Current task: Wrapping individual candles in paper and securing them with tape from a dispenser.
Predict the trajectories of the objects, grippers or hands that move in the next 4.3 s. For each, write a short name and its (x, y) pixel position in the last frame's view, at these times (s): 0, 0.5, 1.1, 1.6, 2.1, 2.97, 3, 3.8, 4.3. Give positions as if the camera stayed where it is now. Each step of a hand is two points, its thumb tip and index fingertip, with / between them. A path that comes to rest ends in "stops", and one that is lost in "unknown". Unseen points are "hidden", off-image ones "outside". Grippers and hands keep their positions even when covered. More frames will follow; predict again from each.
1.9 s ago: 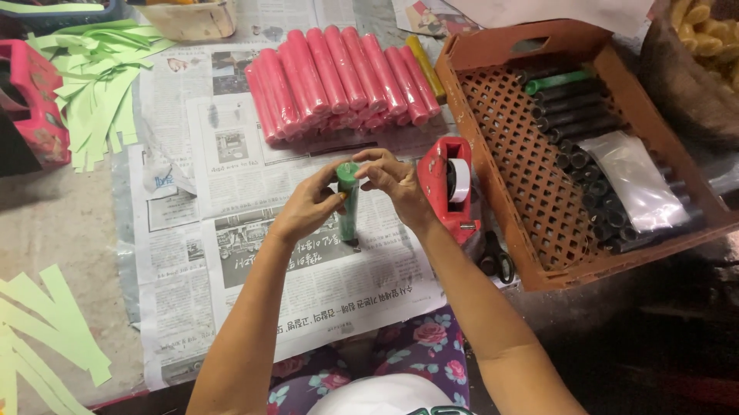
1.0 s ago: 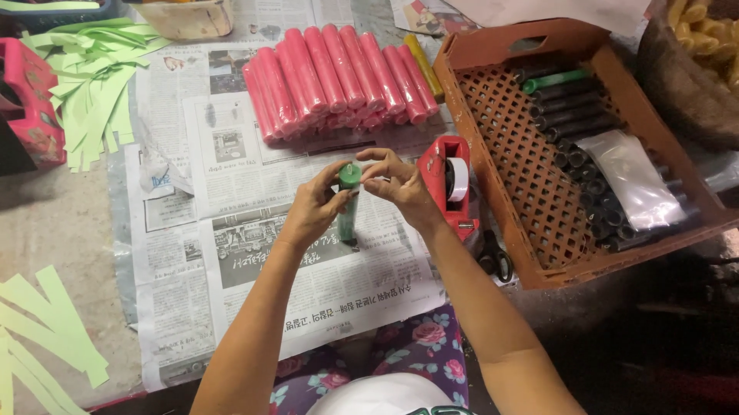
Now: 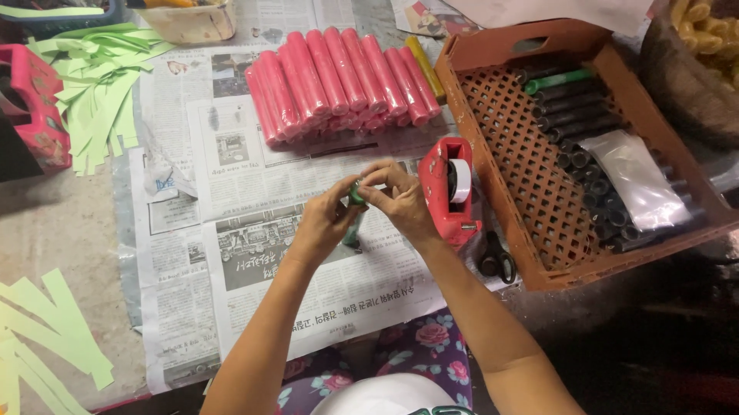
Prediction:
green candle: (353, 212) (363, 216) (357, 217) (357, 216) (357, 215) (357, 213) (358, 213) (346, 219) (411, 75)
left hand: (359, 208)/(362, 177) (369, 225)/(356, 178) (366, 223)/(357, 193) (370, 215)/(353, 192) (375, 210)/(350, 193) (372, 209)/(362, 180) (374, 211)/(365, 181) (355, 219)/(346, 190) (364, 217)/(339, 185)
right hand: (358, 190)/(361, 185) (358, 192)/(365, 176) (486, 183)/(484, 178) (480, 221)/(480, 223) (426, 243)/(421, 242) (366, 193)/(366, 188) (363, 195)/(367, 188) (351, 212)/(346, 201) (396, 108)/(414, 105)

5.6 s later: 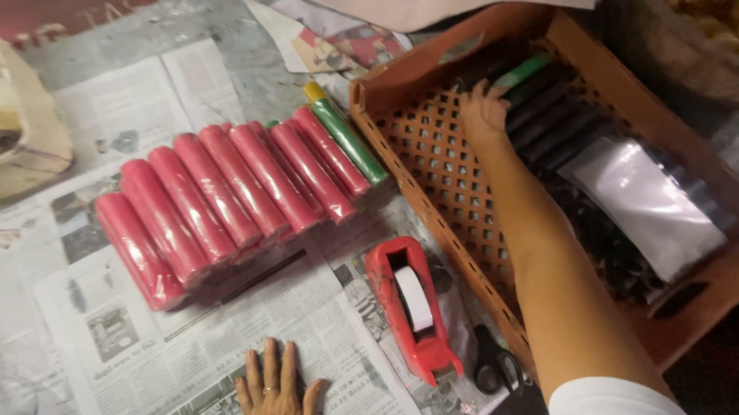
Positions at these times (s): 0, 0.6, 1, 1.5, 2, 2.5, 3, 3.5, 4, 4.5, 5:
green candle: (517, 75) (494, 155) outside outside outside outside outside outside outside outside outside
clear plastic wrapping sheet: hidden hidden hidden hidden hidden (642, 204) (635, 199) (488, 301) outside outside outside
left hand: (324, 380)/(287, 344) (325, 384)/(292, 348) outside outside/(266, 381) outside/(264, 383) outside/(264, 384) outside/(265, 388) outside/(268, 389) outside outside outside
right hand: (472, 117)/(473, 94) (570, 127)/(564, 121) (370, 366)/(370, 338) (576, 279)/(565, 279) (644, 241)/(626, 245) (631, 226)/(638, 239) (665, 234)/(662, 209) (522, 279)/(489, 264) outside outside/(268, 412) (368, 403)/(347, 389)

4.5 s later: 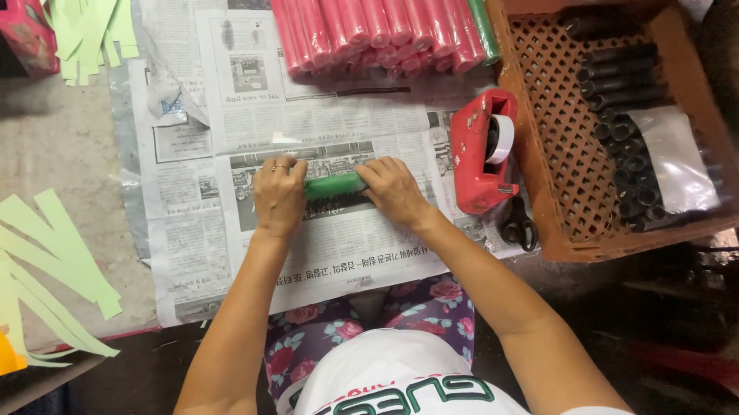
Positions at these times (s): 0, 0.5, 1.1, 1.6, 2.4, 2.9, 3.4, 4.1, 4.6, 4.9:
green candle: (329, 186) (415, 192) (414, 206) (406, 170) (344, 180) (346, 180) (348, 182) (355, 181) stops
clear plastic wrapping sheet: (329, 182) (346, 186) (339, 187) (342, 187) (342, 185) (344, 181) (349, 181) (355, 180) stops
left hand: (292, 173)/(302, 172) (325, 177)/(336, 161) (315, 185)/(321, 185) (338, 198)/(338, 203) (336, 199)/(340, 205) (338, 200)/(342, 206) (342, 195)/(340, 204) (345, 188)/(343, 191) (348, 191)/(350, 177) (347, 189)/(349, 176)
right hand: (361, 189)/(355, 171) (422, 205)/(416, 183) (420, 221)/(429, 198) (420, 195)/(417, 165) (368, 192)/(355, 167) (365, 190)/(357, 170) (364, 189)/(357, 174) (368, 187)/(356, 172) (379, 185)/(375, 169) (423, 174)/(419, 163)

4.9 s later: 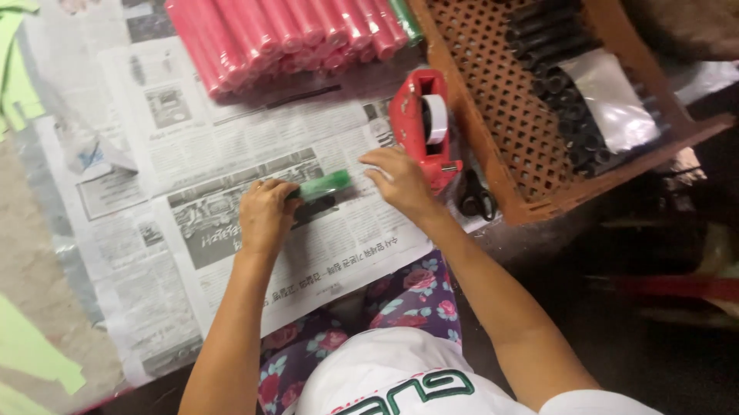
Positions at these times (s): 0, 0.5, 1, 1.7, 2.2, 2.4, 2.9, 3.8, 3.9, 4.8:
left hand: (298, 202)/(296, 189) (299, 202)/(297, 189) (294, 192)/(292, 184) (286, 191)/(291, 184) (288, 192)/(286, 181) (289, 193)/(285, 180) (292, 183)/(287, 179) (307, 209)/(303, 185) (304, 209)/(304, 188) (299, 204)/(303, 184)
right hand: (366, 171)/(358, 162) (450, 157)/(449, 155) (404, 214)/(404, 215) (299, 191)/(303, 169) (306, 202)/(302, 182) (314, 199)/(306, 181) (314, 199)/(309, 185) (326, 199)/(320, 182) (319, 199)/(314, 182) (446, 154)/(448, 154)

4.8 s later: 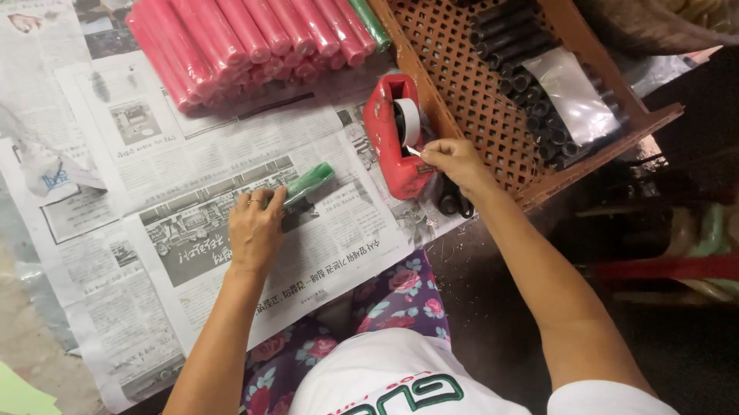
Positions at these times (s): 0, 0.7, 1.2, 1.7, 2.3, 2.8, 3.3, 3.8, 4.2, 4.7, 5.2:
green candle: (296, 190) (290, 192) (289, 193) (291, 182) (280, 171) (283, 176) (280, 179) (283, 184) (291, 182) (288, 173) (278, 172)
clear plastic wrapping sheet: (296, 190) (290, 192) (289, 193) (291, 182) (280, 171) (283, 176) (280, 179) (283, 184) (291, 182) (288, 173) (278, 172)
left hand: (278, 213)/(281, 192) (278, 215)/(285, 201) (269, 218)/(274, 196) (287, 208)/(277, 188) (272, 184)/(253, 153) (291, 176)/(271, 147) (289, 179)/(270, 148) (292, 185)/(274, 158) (297, 182)/(280, 156) (294, 170)/(277, 143) (279, 167)/(269, 136)
right hand: (420, 154)/(422, 154) (313, 193)/(318, 200) (288, 199)/(301, 203) (295, 196)/(299, 194) (275, 187)/(272, 160) (307, 186)/(303, 150) (293, 171)/(285, 141) (382, 135)/(383, 125) (415, 151)/(414, 153) (405, 199)/(406, 200) (302, 136)/(281, 151)

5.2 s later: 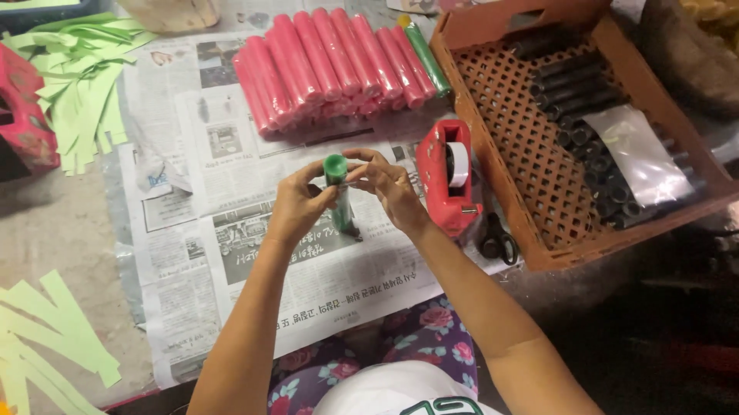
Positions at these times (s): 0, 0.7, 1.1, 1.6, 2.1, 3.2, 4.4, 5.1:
green candle: (339, 195) (339, 196) (349, 205) (346, 206) (344, 205) (339, 198) (325, 214) (331, 204)
clear plastic wrapping sheet: (339, 195) (339, 196) (349, 205) (346, 206) (344, 205) (339, 198) (325, 214) (331, 204)
left hand: (341, 190)/(337, 163) (345, 186)/(338, 153) (356, 203)/(335, 162) (355, 207)/(341, 179) (351, 194)/(329, 182) (361, 203)/(330, 161) (309, 220)/(297, 192) (349, 221)/(324, 175)
right hand: (366, 167)/(346, 177) (343, 173)/(340, 164) (343, 175)/(350, 154) (410, 175)/(410, 158) (478, 193)/(478, 196) (353, 171)/(342, 178) (349, 221)/(327, 234) (333, 216)/(323, 197)

